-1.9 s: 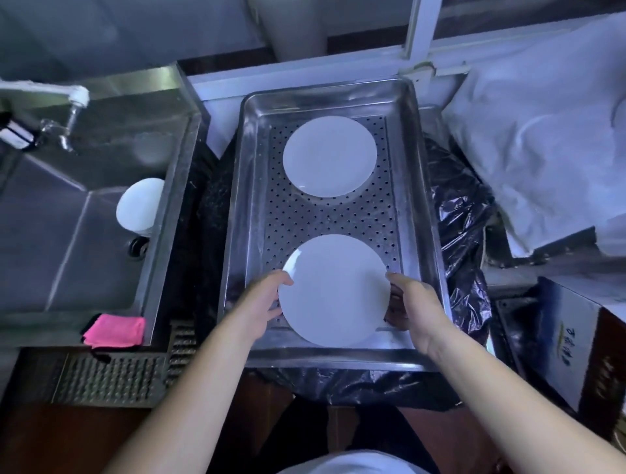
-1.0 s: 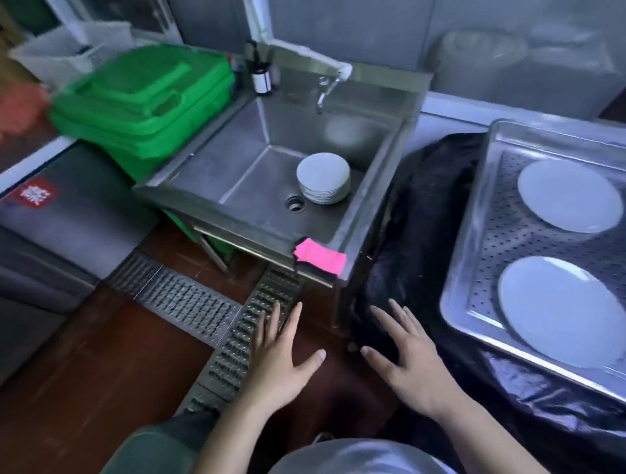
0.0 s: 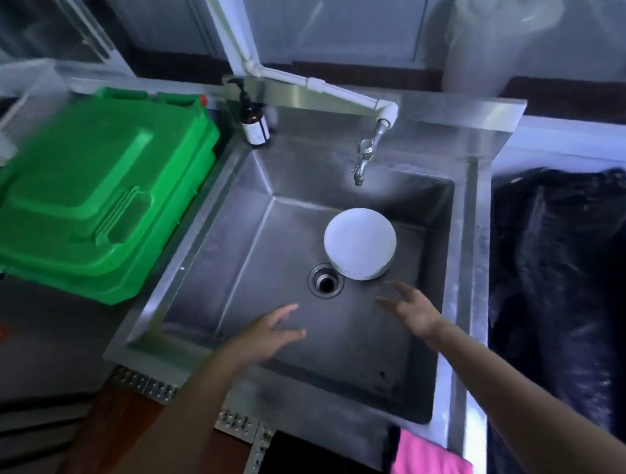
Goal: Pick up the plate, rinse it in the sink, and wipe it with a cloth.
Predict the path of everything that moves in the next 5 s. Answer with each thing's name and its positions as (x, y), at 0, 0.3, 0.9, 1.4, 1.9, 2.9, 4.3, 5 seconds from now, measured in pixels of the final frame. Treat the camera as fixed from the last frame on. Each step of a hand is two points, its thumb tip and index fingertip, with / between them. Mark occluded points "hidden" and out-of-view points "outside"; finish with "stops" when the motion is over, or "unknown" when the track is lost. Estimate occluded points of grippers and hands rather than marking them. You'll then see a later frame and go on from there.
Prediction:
white round plate: (360, 240) (360, 240) (356, 237) (364, 242) (390, 225) (377, 299) (344, 365) (365, 355)
pink cloth with black trim: (426, 455) (426, 455) (426, 455) (426, 455) (426, 455) (426, 455) (418, 459) (480, 390)
left hand: (306, 331)/(298, 302) (322, 241)/(319, 238) (334, 222)/(335, 226) (333, 237)/(338, 231) (325, 254)/(341, 195) (299, 347)/(319, 288) (291, 416)/(307, 392) (292, 408)/(320, 364)
right hand: (375, 304)/(383, 291) (387, 254)/(388, 260) (386, 229)/(386, 243) (407, 251)/(399, 254) (456, 269)/(452, 256) (515, 311)/(473, 306) outside/(408, 461) (492, 393)/(490, 380)

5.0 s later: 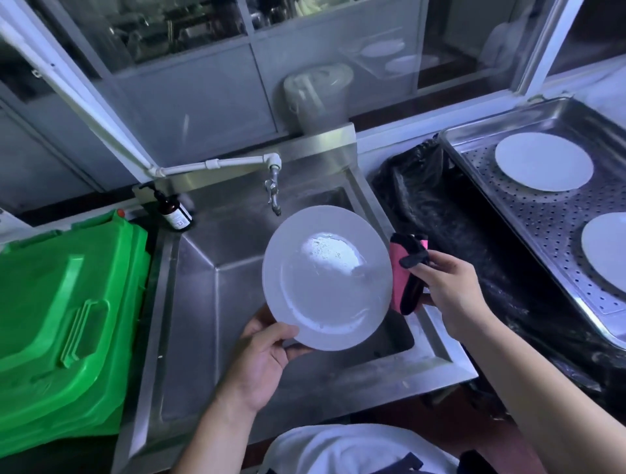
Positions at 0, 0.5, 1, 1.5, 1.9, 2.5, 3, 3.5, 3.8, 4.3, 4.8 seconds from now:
white round plate: (328, 278) (279, 253) (235, 235) (228, 248) (229, 272) (157, 277) (99, 266) (130, 282) (129, 293) (63, 270) (135, 277)
pink cloth with black trim: (407, 273) (314, 210) (217, 241) (229, 298) (234, 344) (201, 197) (164, 288) (188, 311) (119, 237) (190, 249) (206, 363)
left hand: (301, 334)/(305, 301) (259, 306)/(263, 249) (221, 293)/(216, 228) (196, 282)/(218, 258) (196, 322)/(222, 293) (132, 326)/(139, 274) (91, 325)/(84, 269) (95, 337)/(112, 277) (91, 337)/(93, 286) (54, 332)/(32, 280) (110, 331)/(110, 274)
right hand: (407, 263)/(402, 257) (314, 211)/(299, 194) (229, 260)/(195, 239) (233, 313)/(204, 303) (236, 353)/(211, 348) (205, 212)/(177, 191) (162, 308)/(139, 288) (185, 282)/(136, 292) (115, 252)/(92, 248) (193, 272)/(168, 251) (208, 363)/(167, 357)

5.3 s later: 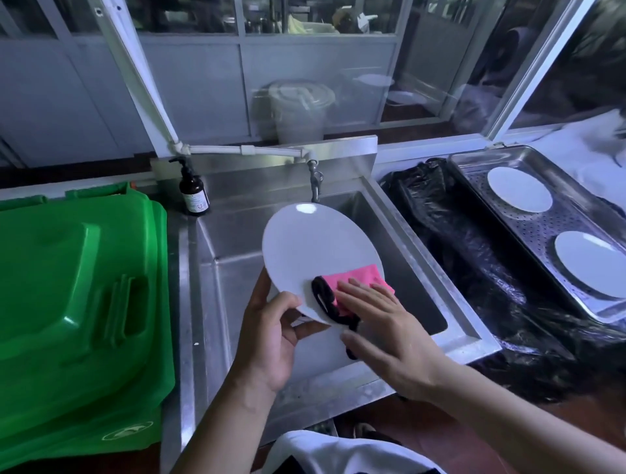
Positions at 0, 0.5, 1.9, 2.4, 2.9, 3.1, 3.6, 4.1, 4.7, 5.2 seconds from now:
white round plate: (323, 265) (343, 275) (375, 281) (371, 288) (341, 263) (348, 255) (350, 256) (350, 240) (380, 251) (354, 210)
pink cloth with black trim: (350, 292) (365, 306) (408, 291) (372, 246) (321, 261) (331, 269) (353, 291) (429, 274) (356, 196) (406, 229)
left hand: (303, 302)/(300, 254) (320, 303)/(322, 264) (358, 310)/(343, 263) (372, 318)/(342, 269) (340, 296)/(329, 253) (326, 261)/(335, 248) (319, 268)/(325, 244) (313, 256)/(322, 224) (334, 250)/(350, 217) (319, 228)/(329, 190)
right hand: (346, 338)/(334, 296) (365, 328)/(353, 301) (402, 282)/(394, 282) (363, 239)/(368, 251) (350, 270)/(308, 254) (339, 280)/(312, 262) (387, 298)/(344, 295) (439, 291)/(419, 277) (385, 196)/(350, 186) (417, 255)/(402, 220)

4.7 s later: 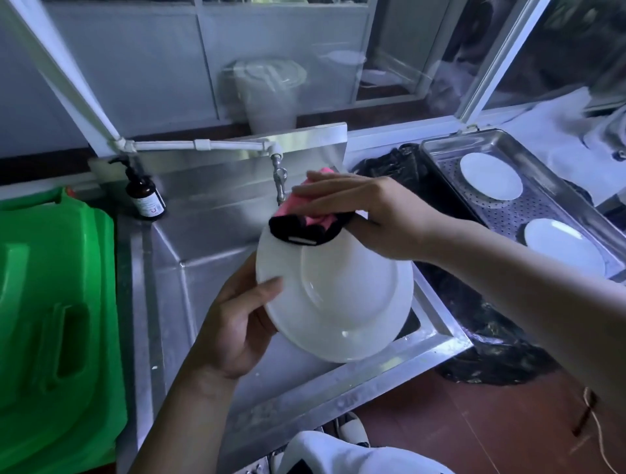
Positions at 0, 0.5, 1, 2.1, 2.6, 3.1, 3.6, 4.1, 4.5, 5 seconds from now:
white round plate: (335, 281) (304, 233) (367, 232) (420, 222) (427, 242) (439, 246) (413, 241) (416, 239) (457, 261) (457, 273)
pink cloth with black trim: (308, 213) (369, 243) (395, 193) (428, 187) (466, 287) (464, 167) (430, 252) (459, 270) (444, 271) (432, 225)
left hand: (283, 281)/(300, 242) (265, 256)/(273, 213) (335, 260)/(349, 224) (395, 253)/(407, 210) (392, 264)/(400, 218) (420, 254)/(400, 211) (397, 234)/(389, 229) (394, 241)/(373, 218) (445, 280)/(449, 245) (445, 276)/(449, 251)
right hand: (342, 212)/(301, 202) (381, 270)/(363, 235) (415, 210)/(396, 184) (433, 226)/(418, 187) (480, 287)/(468, 289) (481, 189)/(465, 165) (445, 257)/(413, 264) (482, 278)/(459, 275) (447, 263)/(437, 254) (446, 251)/(424, 227)

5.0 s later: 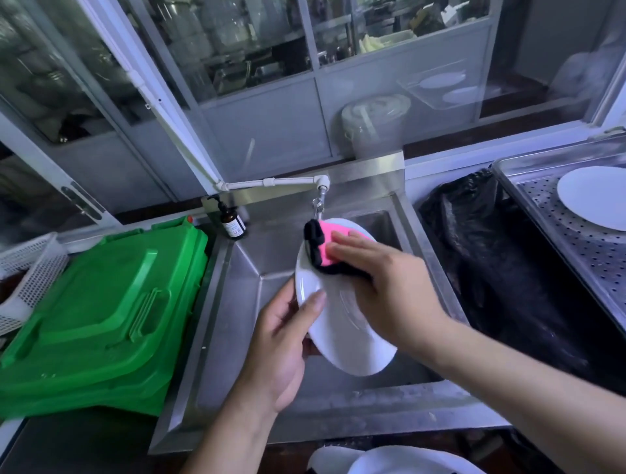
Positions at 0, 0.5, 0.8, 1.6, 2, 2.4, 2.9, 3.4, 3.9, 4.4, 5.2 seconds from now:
white round plate: (344, 296) (347, 279) (358, 297) (302, 311) (330, 319) (306, 310) (295, 311) (296, 304) (308, 304) (305, 313) (303, 292)
pink cloth with black trim: (333, 247) (315, 299) (338, 322) (332, 302) (374, 355) (351, 369) (345, 319) (261, 306) (296, 370) (298, 283) (300, 354)
left hand: (329, 297)/(337, 273) (289, 283)/(324, 282) (311, 290)/(325, 287) (277, 303)/(280, 303) (248, 281)/(260, 280) (261, 326)/(272, 279) (267, 338)/(281, 276) (274, 323)/(282, 282) (273, 315)/(292, 283) (268, 318)/(292, 289) (271, 316)/(291, 275)
right hand: (350, 274)/(321, 248) (338, 328)/(298, 307) (380, 348)/(329, 332) (345, 317)/(326, 303) (367, 335)/(369, 321) (344, 339)/(348, 333) (358, 307)/(341, 303) (266, 305)/(251, 304) (298, 368)/(290, 370) (324, 297)/(298, 280) (314, 376)/(290, 359)

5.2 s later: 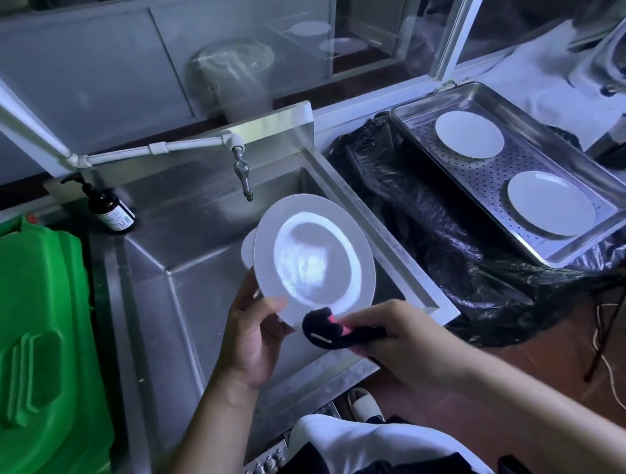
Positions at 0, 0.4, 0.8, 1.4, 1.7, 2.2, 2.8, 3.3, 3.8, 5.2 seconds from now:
white round plate: (314, 265) (331, 278) (283, 269) (297, 296) (292, 313) (311, 324) (457, 321) (623, 308) (614, 213) (568, 194)
pink cloth with black trim: (335, 330) (349, 218) (262, 281) (344, 356) (401, 316) (408, 337) (400, 335) (394, 334) stops
left hand: (290, 303)/(287, 250) (301, 315)/(295, 253) (260, 304)/(260, 264) (270, 322)/(280, 292) (268, 337)/(271, 314) (272, 357)/(280, 330) (401, 329)/(396, 307) (572, 292)/(577, 295) (576, 206)/(586, 207) (554, 200)/(536, 200)
right hand: (360, 345)/(327, 339) (349, 220)/(335, 202) (274, 300)/(254, 284) (345, 363)/(327, 355) (420, 332)/(395, 320) (396, 338)/(394, 330) (546, 288)/(515, 294) outside outside (595, 176)/(578, 180)

